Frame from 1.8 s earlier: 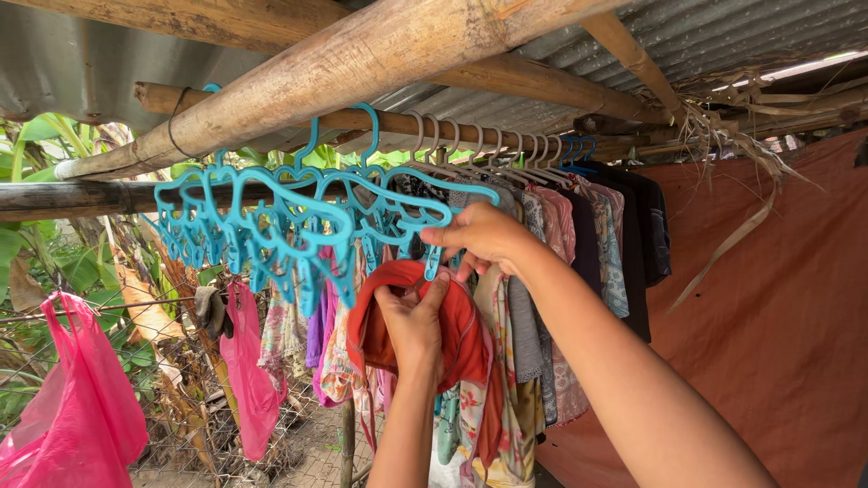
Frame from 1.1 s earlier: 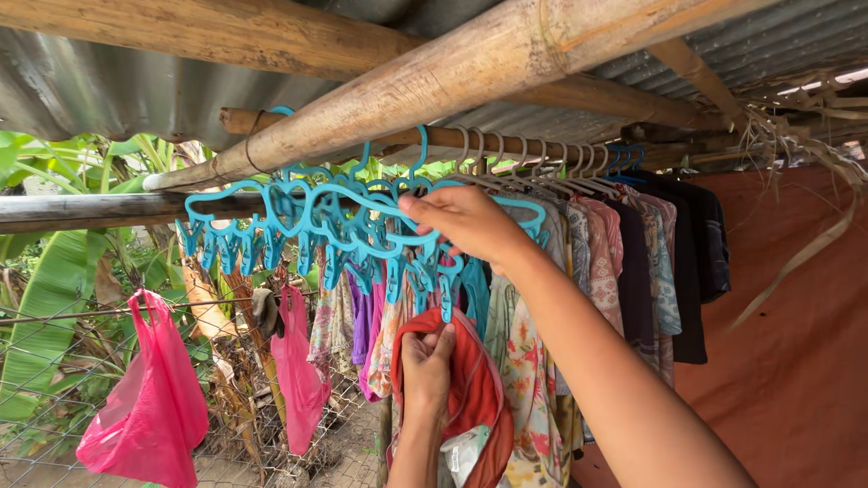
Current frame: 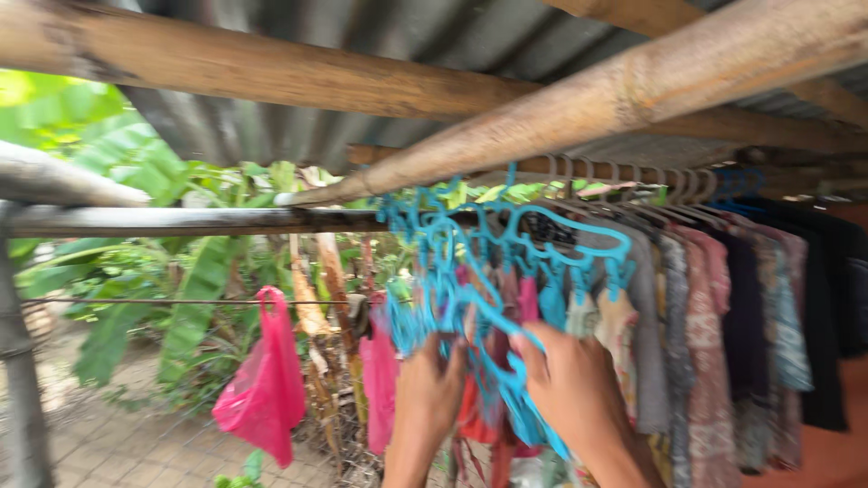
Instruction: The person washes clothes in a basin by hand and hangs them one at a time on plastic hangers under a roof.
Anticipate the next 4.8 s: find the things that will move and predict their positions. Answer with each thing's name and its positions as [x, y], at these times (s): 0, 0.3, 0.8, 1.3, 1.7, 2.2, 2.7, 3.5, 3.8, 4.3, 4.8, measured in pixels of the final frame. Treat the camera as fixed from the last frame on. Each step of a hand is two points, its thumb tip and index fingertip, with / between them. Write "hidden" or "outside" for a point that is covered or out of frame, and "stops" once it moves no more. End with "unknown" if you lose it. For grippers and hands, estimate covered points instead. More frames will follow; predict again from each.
turquoise clip hanger: [448, 301] [352, 308] [126, 269] outside outside outside hidden hidden hidden hidden hidden
left hand: [462, 341]/[450, 345] [395, 345]/[369, 326] [209, 289]/[166, 264] [79, 271]/[43, 250] [36, 315]/[10, 294] [167, 398]/[165, 373] outside/[515, 481] outside outside outside outside
right hand: [519, 341]/[519, 338] [434, 355]/[440, 344] [208, 266]/[221, 270] [75, 237]/[99, 248] [83, 292]/[120, 222] [172, 390]/[250, 276] outside/[537, 487] outside outside outside outside

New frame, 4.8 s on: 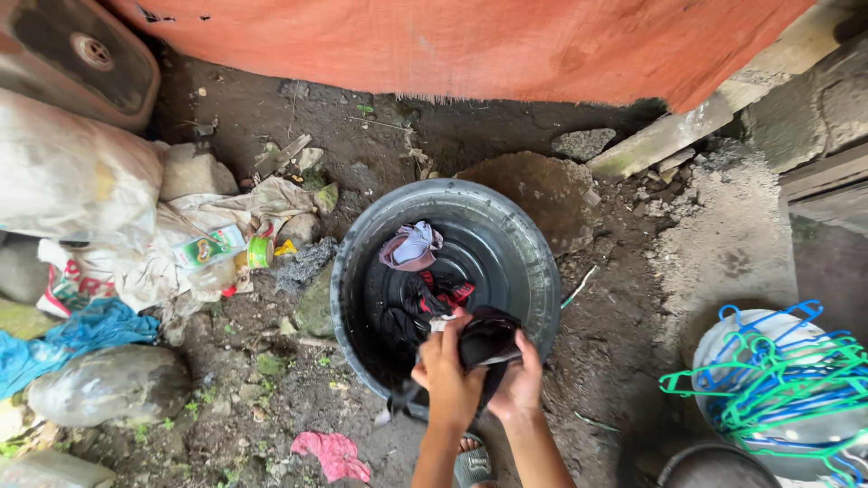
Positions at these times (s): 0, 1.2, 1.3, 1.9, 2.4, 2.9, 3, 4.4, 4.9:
black bra: [484, 342] [499, 341] [492, 354] outside outside hidden hidden hidden hidden
left hand: [481, 368]/[459, 317] [461, 323]/[467, 321] [462, 344]/[466, 325] outside unknown
right hand: [519, 337]/[482, 321] [540, 304]/[504, 313] [514, 329]/[500, 305] outside outside unknown

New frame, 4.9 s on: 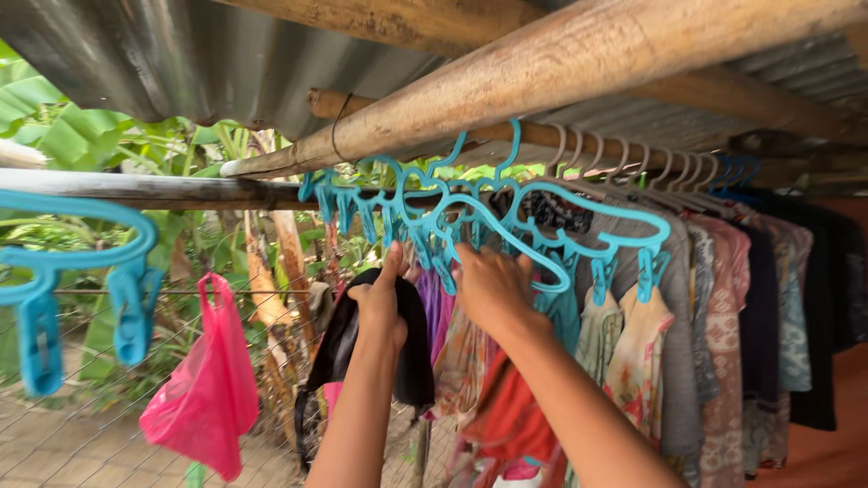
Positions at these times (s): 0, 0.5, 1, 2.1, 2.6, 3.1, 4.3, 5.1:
turquoise clip hanger: [431, 210] [454, 206] [448, 205] [461, 209] [453, 198] [458, 201] [493, 225] hidden
black bra: [373, 336] [451, 305] [415, 300] [307, 296] [303, 307] [292, 319] [389, 314] hidden
left hand: [398, 246]/[382, 259] [464, 222]/[458, 229] [493, 248]/[498, 244] [330, 236]/[310, 247] [325, 250]/[309, 259] [311, 273]/[293, 267] [459, 348]/[440, 312] outside
right hand: [459, 276]/[461, 256] [507, 259]/[504, 214] [329, 231]/[363, 221] [334, 235]/[362, 237] [316, 236]/[343, 244] [327, 234]/[343, 241] [497, 349]/[491, 322] outside

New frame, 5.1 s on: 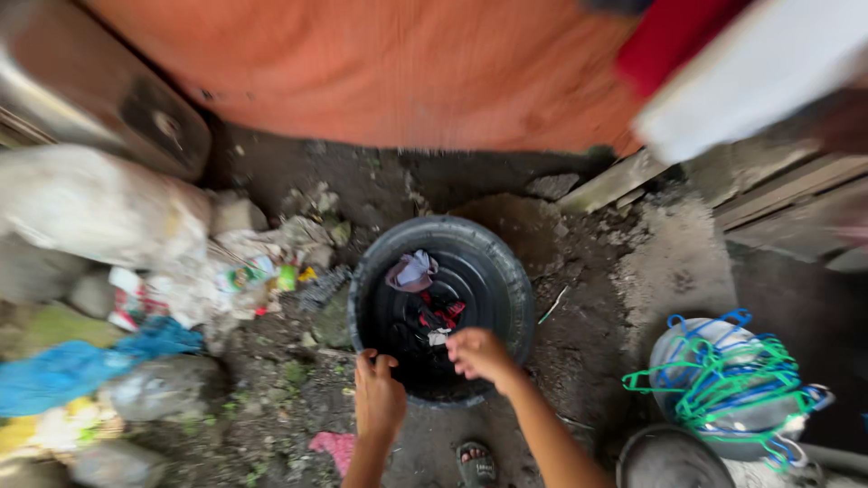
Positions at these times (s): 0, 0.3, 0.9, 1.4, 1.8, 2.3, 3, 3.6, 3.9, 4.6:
black bra: [414, 352] [414, 352] [436, 352] [424, 352] [443, 339] [444, 328] [451, 329] [383, 474] outside hidden
left hand: [387, 383]/[390, 364] [412, 370]/[408, 354] [433, 358]/[434, 343] [407, 344]/[403, 345] [425, 324]/[447, 332] [434, 327]/[447, 326] [437, 329]/[430, 314] [353, 481]/[333, 443] outside unknown
right hand: [455, 350]/[449, 346] [446, 372]/[441, 367] [435, 387]/[444, 331] [428, 383]/[434, 358] [444, 322]/[451, 303] [439, 304]/[437, 318] [465, 324]/[457, 291] [400, 443]/[418, 442] outside unknown

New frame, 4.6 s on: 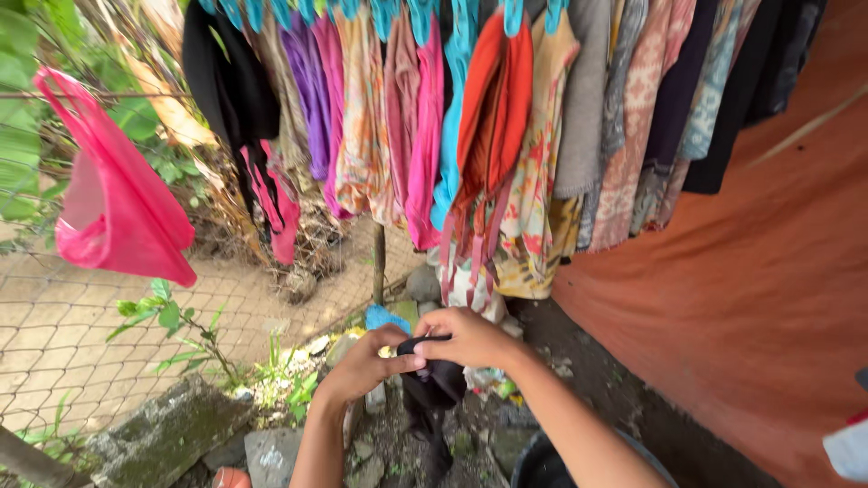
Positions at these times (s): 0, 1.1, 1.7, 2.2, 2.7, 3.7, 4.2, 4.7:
turquoise clip hanger: [346, 8] [346, 8] outside outside outside hidden hidden hidden
black bra: [433, 380] [371, 187] [404, 114] [402, 111] [398, 105] hidden hidden hidden
left hand: [423, 359]/[416, 350] [376, 142]/[344, 143] [416, 55]/[378, 47] [417, 47]/[376, 40] [413, 45]/[394, 35] [543, 443]/[544, 430] [543, 477]/[547, 470] [563, 474]/[559, 434]
right hand: [420, 352]/[420, 347] outside outside outside outside outside/[592, 478] [564, 476]/[561, 459] [587, 466]/[584, 456]

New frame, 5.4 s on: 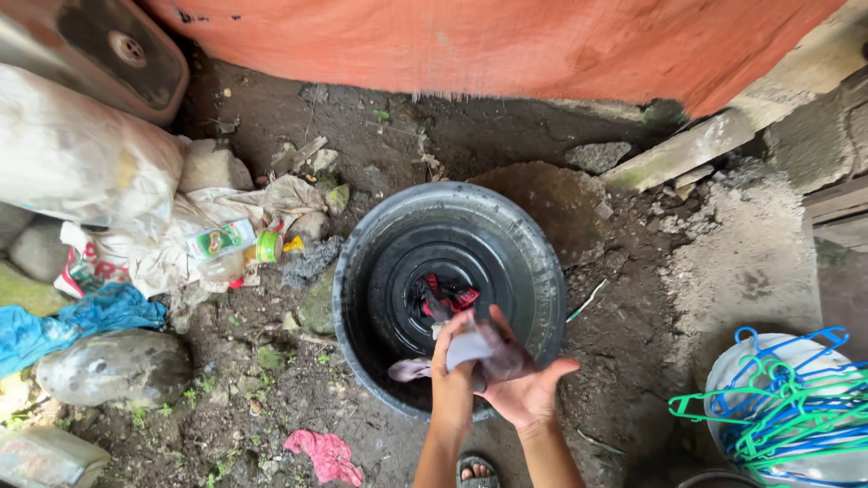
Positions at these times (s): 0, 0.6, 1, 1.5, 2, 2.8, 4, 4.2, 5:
mauve and lavender bra: [481, 352] [479, 352] [458, 333] [477, 349] hidden hidden hidden hidden hidden
left hand: [474, 353]/[468, 317] [459, 327]/[473, 325] [458, 316]/[474, 320] [460, 307]/[472, 310] outside/[316, 425] unknown
right hand: [550, 377]/[505, 336] [474, 355]/[481, 328] [504, 295]/[489, 333] [537, 285]/[520, 312] [406, 444]/[392, 414] unknown

